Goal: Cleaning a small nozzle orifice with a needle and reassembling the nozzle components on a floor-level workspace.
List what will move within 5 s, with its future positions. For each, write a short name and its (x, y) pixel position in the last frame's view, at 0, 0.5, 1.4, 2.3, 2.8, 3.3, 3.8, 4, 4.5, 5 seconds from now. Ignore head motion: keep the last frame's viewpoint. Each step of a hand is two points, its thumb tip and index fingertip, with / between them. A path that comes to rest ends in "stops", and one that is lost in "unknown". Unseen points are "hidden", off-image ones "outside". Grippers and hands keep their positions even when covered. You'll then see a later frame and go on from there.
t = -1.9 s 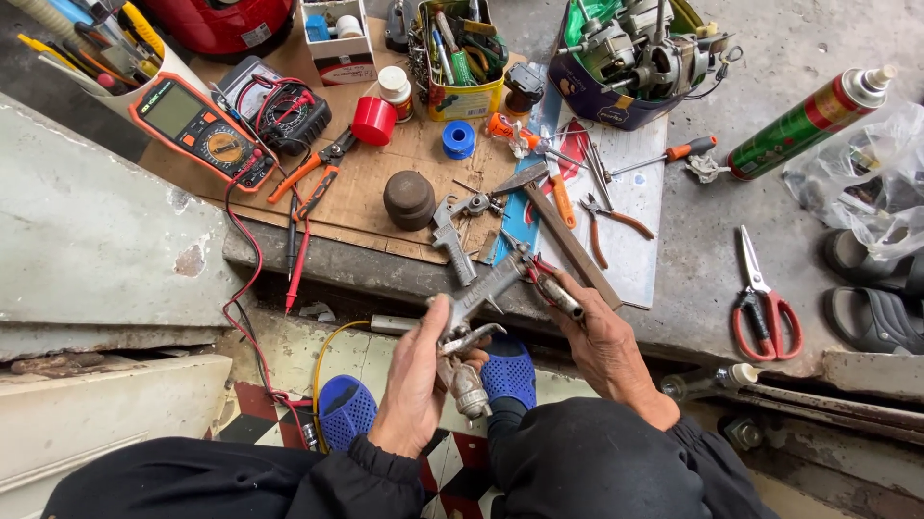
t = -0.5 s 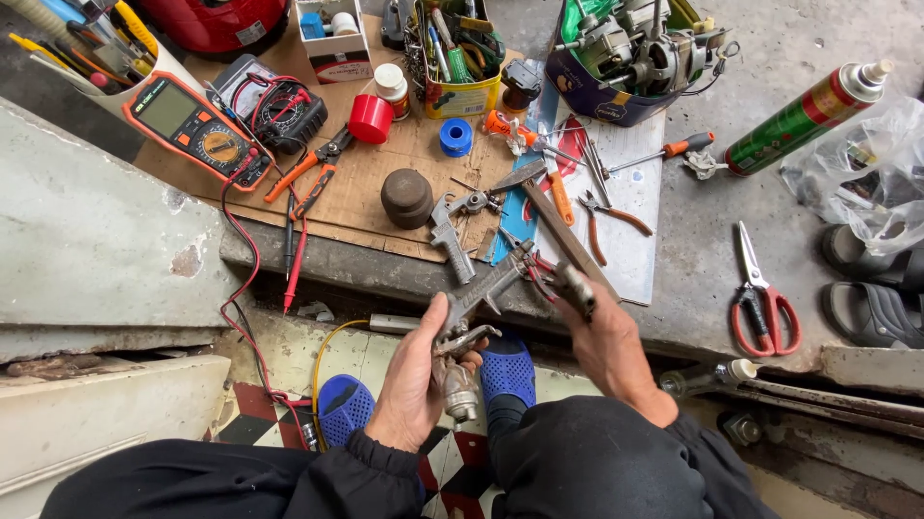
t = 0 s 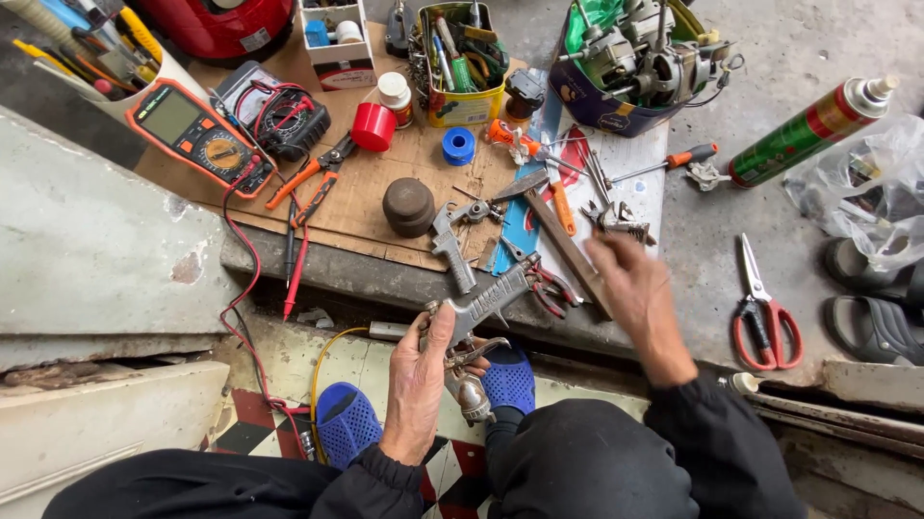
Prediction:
white-tipped valve needle with knob: (533, 261) (535, 274) (531, 282) stops
right hand: (591, 249)/(594, 240) (536, 286)/(526, 283) (537, 286)/(525, 288) (538, 292)/(528, 285) (534, 291)/(528, 295) (538, 294)/(528, 293) (543, 294)/(530, 281) (539, 295)/(528, 290) (543, 288)/(527, 285) (536, 295)/(525, 289)

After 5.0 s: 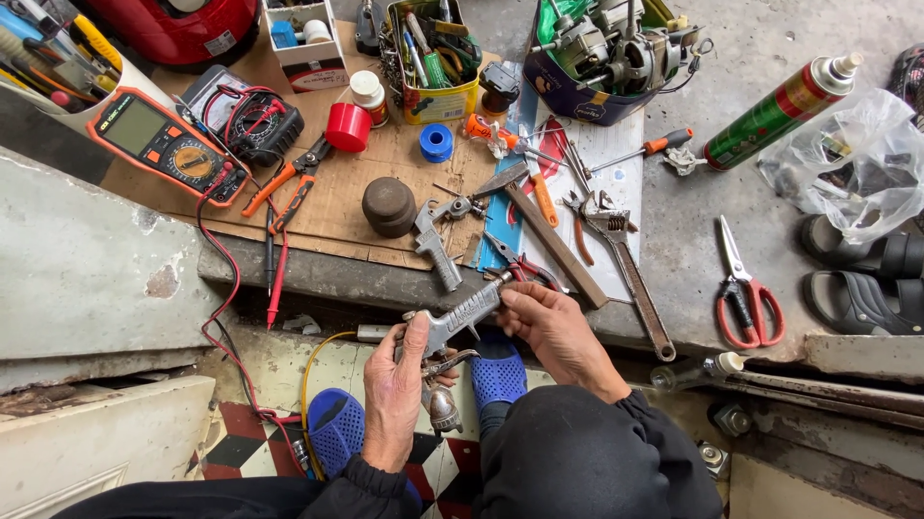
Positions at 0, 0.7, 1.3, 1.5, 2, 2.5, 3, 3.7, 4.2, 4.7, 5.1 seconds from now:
silver spray gun with nozzle and trigger: (442, 327) (440, 328) (437, 328) (436, 327) (429, 326) (346, 301) (331, 203) (330, 212) stops
white-tipped valve needle with knob: (507, 288) (505, 292) (503, 293) (508, 289) (516, 286) (528, 278) (586, 262) (584, 242) (468, 271) (442, 287) (432, 286)
left hand: (422, 324)/(436, 331) (420, 323)/(432, 330) (417, 324)/(431, 329) (416, 324)/(428, 328) (404, 321)/(420, 328) (309, 300)/(337, 304) (301, 171)/(264, 174) (567, 267)/(568, 212) (468, 281)/(472, 268) (438, 292)/(444, 280) (426, 288)/(429, 270)
right hand: (512, 296)/(501, 290) (509, 297)/(499, 292) (515, 294)/(501, 279) (525, 286)/(513, 270) (546, 276)/(537, 269) (563, 276)/(553, 270) (621, 255)/(615, 266) (647, 253)/(611, 242) (502, 286)/(491, 280) (475, 297)/(460, 292) (462, 303)/(457, 292)

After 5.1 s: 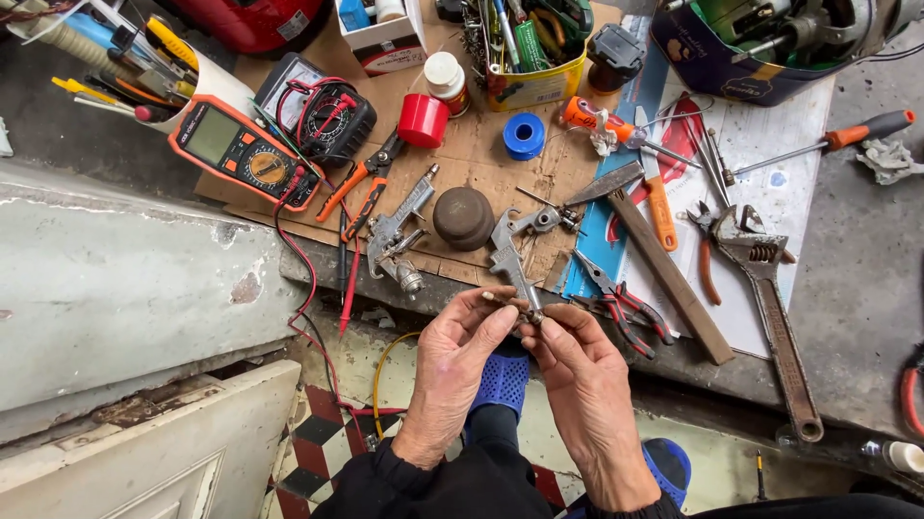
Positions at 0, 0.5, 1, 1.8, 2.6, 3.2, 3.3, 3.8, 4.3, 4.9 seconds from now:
white-tipped valve needle with knob: (517, 308) (515, 307) (520, 311) (519, 311) (517, 309) (516, 308) (515, 308) (556, 309) (640, 257) (653, 284)
long steel needle with knob: (549, 205) (549, 205) (549, 205) (549, 205) (549, 205) (549, 205) (549, 205) (549, 205) (549, 205) (580, 190)
left hand: (507, 320)/(513, 293) (485, 303)/(514, 300) (501, 309)/(518, 293) (510, 316)/(506, 306) (499, 312)/(500, 299) (499, 309)/(505, 288) (496, 307)/(500, 289) (542, 297)/(549, 300) (537, 212)/(555, 168) (537, 169)/(541, 161)
right hand: (553, 329)/(548, 310) (555, 329)/(548, 313) (558, 329)/(537, 329) (556, 335)/(545, 314) (551, 332)/(546, 313) (554, 329)/(546, 312) (551, 331)/(544, 315) (573, 331)/(559, 316) (651, 275)/(656, 263) (655, 290)/(660, 275)

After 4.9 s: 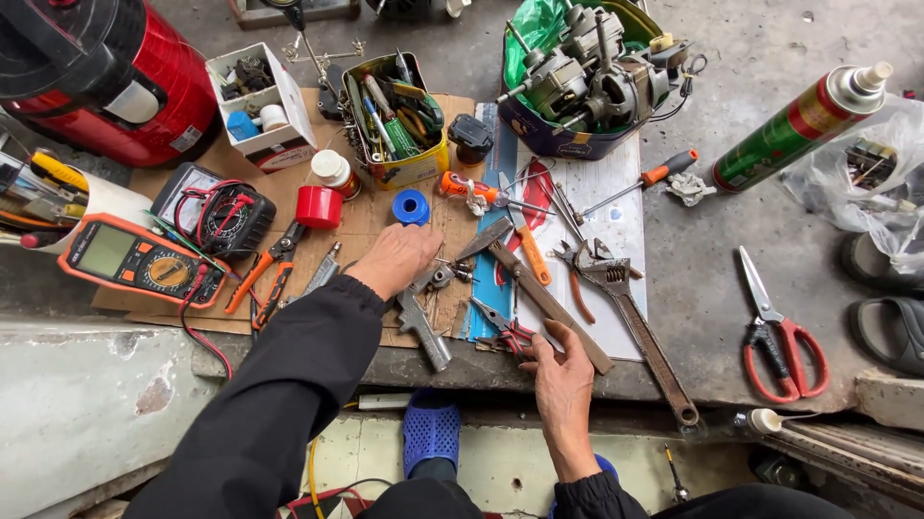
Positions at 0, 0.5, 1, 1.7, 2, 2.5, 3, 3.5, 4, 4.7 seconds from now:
long steel needle with knob: (453, 267) (471, 292) (513, 420) (435, 501) (427, 484) (439, 460) (430, 458) (431, 452) (441, 431) hidden
left hand: (428, 247)/(430, 239) (436, 285)/(428, 271) (408, 454)/(400, 373) (457, 495)/(468, 471) (447, 489)/(455, 467) (451, 474)/(461, 452) (440, 470)/(454, 457) (437, 465)/(450, 452) (469, 450)/(480, 431) (487, 347)/(491, 334)
right hand: (538, 339)/(543, 324) (557, 327)/(539, 313) (580, 416)/(560, 381) (510, 486)/(499, 453) (495, 484)/(483, 458) (509, 468)/(478, 464) (502, 469)/(480, 461) (480, 482)/(474, 452) (487, 457)/(480, 437) (530, 350)/(521, 337)

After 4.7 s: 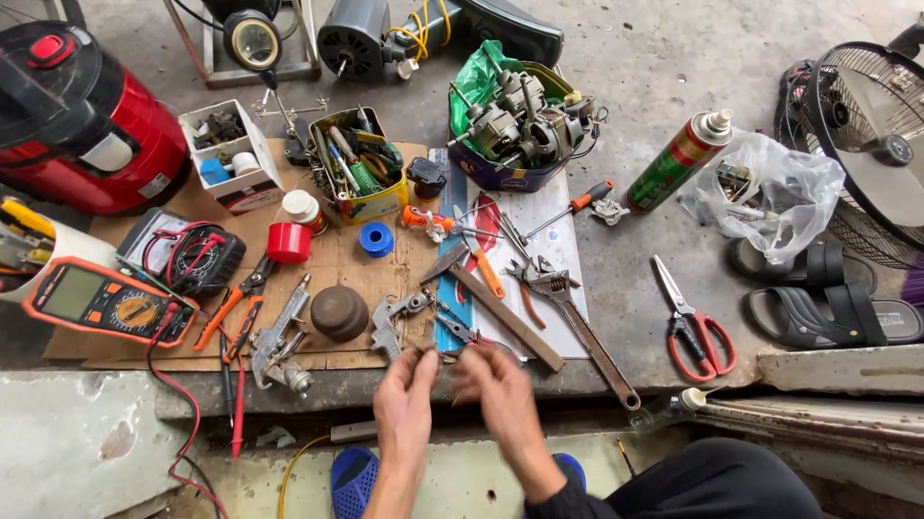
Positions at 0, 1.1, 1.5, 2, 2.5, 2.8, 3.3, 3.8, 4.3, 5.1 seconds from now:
small rusty spanner: hidden (528, 254) (508, 331) (466, 491) (451, 504) (455, 502) (462, 492) (463, 486) (460, 476) (461, 485)
left hand: (431, 360)/(435, 351) (409, 316)/(400, 298) (368, 354)/(391, 352) (443, 458)/(443, 426) (433, 465)/(431, 444) (435, 467)/(429, 443) (426, 462)/(426, 441) (408, 454)/(419, 445) (433, 468)/(440, 449) (451, 478)/(446, 444)
right hand: (469, 358)/(461, 351) (524, 252)/(529, 255) (529, 302)/(521, 296) (474, 474)/(460, 471) (460, 488)/(449, 476) (464, 484)/(445, 481) (472, 473)/(454, 464) (482, 469)/(467, 453) (478, 477)/(471, 455) (473, 482)/(465, 467)

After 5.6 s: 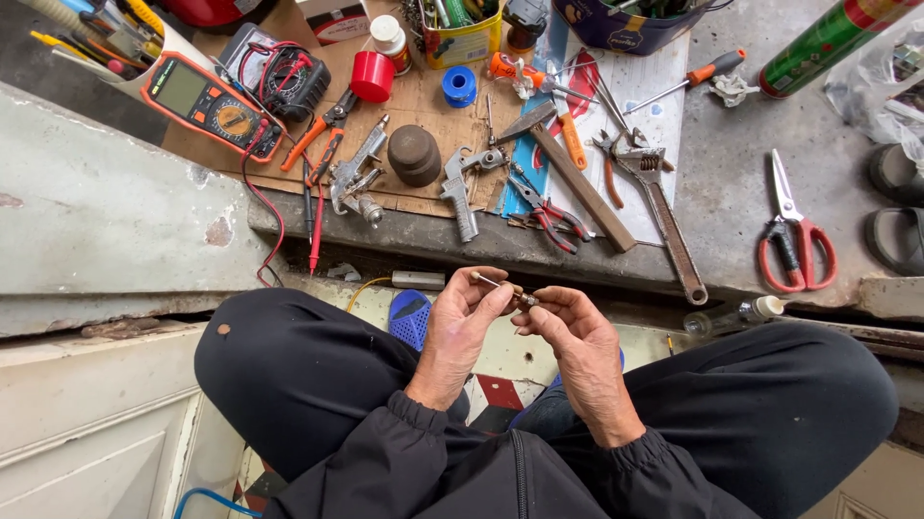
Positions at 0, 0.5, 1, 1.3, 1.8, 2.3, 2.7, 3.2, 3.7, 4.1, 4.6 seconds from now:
white-tipped valve needle with knob: (504, 288) (509, 288) (511, 291) (511, 292) (510, 292) (513, 293) (512, 293) (506, 281) (508, 281) (446, 192) (435, 226)
small rusty spanner: (521, 306) (529, 315) (535, 331) (535, 332) (533, 329) (534, 330) hidden hidden hidden hidden hidden
left hand: (504, 296)/(503, 278) (519, 307)/(526, 296) (525, 314)/(532, 297) (527, 313)/(533, 299) (526, 313)/(529, 297) (526, 314)/(530, 298) (524, 315)/(528, 297) (520, 305)/(528, 293) (508, 306)/(516, 288) (459, 225)/(460, 208) (433, 254)/(432, 242)
right hand: (539, 315)/(537, 295) (544, 316)/(543, 295) (551, 307)/(537, 306) (552, 310)/(541, 309) (554, 308)/(537, 309) (560, 304)/(537, 303) (550, 315)/(544, 297) (549, 306)/(542, 298) (567, 292)/(534, 305) (810, 380)/(787, 354) (721, 327)/(696, 307)

